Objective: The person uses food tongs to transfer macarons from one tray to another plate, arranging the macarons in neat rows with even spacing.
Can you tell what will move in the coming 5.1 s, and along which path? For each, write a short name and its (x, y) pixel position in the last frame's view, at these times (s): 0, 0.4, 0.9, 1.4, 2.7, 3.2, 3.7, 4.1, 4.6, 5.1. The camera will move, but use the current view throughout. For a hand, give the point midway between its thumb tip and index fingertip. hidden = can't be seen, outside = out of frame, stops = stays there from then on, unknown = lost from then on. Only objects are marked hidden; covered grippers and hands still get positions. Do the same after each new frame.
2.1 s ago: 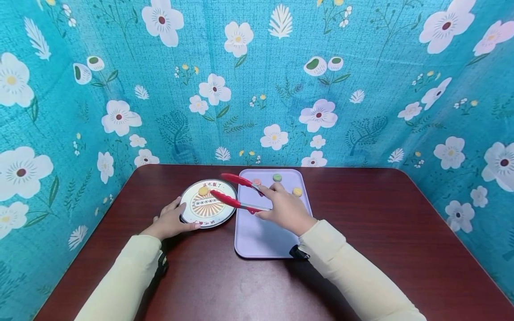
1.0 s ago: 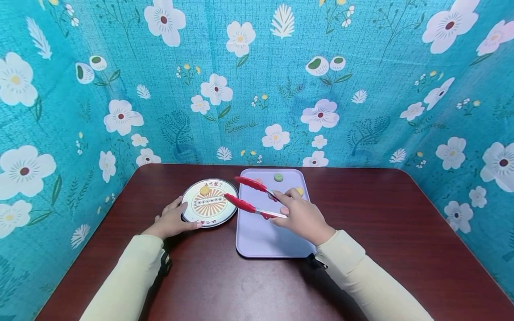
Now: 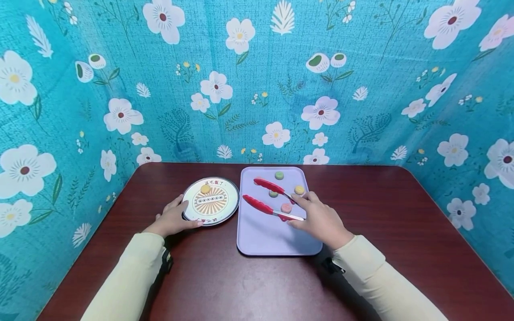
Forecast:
red food tongs: (276, 201) (285, 200) (293, 198) (301, 196) (315, 196) (318, 197) stops
right hand: (295, 211) (302, 211) (311, 208) (319, 206) (332, 206) (336, 208) stops

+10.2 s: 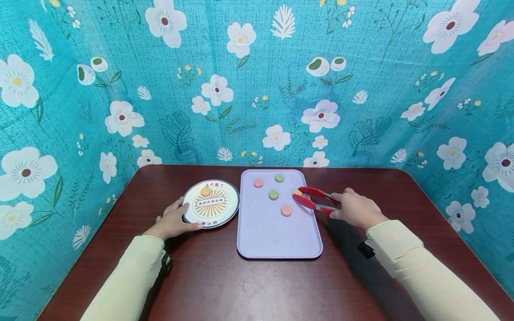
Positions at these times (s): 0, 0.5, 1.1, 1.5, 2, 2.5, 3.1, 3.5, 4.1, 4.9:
red food tongs: (319, 200) (317, 199) (315, 197) (313, 197) (310, 195) (306, 195) (301, 193) (299, 192) (293, 191) (284, 191)
yellow macaron: (298, 193) (296, 191) (294, 188) (291, 188) (288, 186) (283, 185) (278, 183) (275, 183) (269, 182) (260, 181)
right hand: (337, 209) (336, 207) (333, 205) (331, 205) (328, 203) (324, 203) (318, 200) (315, 199) (308, 199) (300, 198)

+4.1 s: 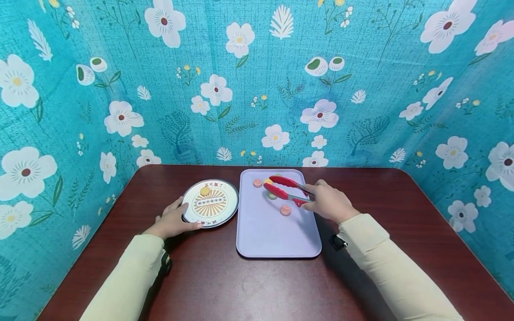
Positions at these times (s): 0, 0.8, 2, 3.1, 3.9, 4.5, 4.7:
red food tongs: (292, 191) (283, 190) (270, 190) (261, 190) (253, 190) (247, 191) (246, 191)
yellow macaron: (268, 181) (259, 180) (247, 181) (238, 181) (231, 183) (227, 184) (225, 185)
right hand: (307, 198) (299, 197) (285, 197) (276, 196) (268, 196) (263, 196) (261, 197)

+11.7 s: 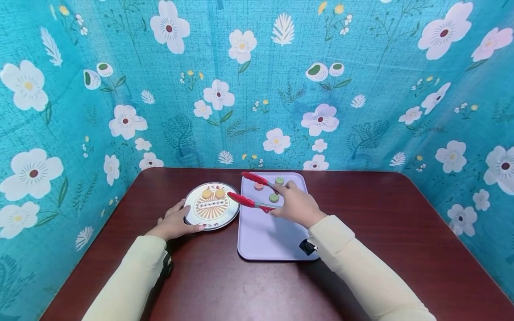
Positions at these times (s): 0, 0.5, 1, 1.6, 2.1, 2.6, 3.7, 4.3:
red food tongs: (259, 193) (265, 194) (269, 196) (278, 199) (284, 201) (289, 205) (299, 210) (305, 214)
right hand: (275, 201) (282, 202) (288, 205) (296, 208) (302, 209) (307, 213) (317, 218) (323, 222)

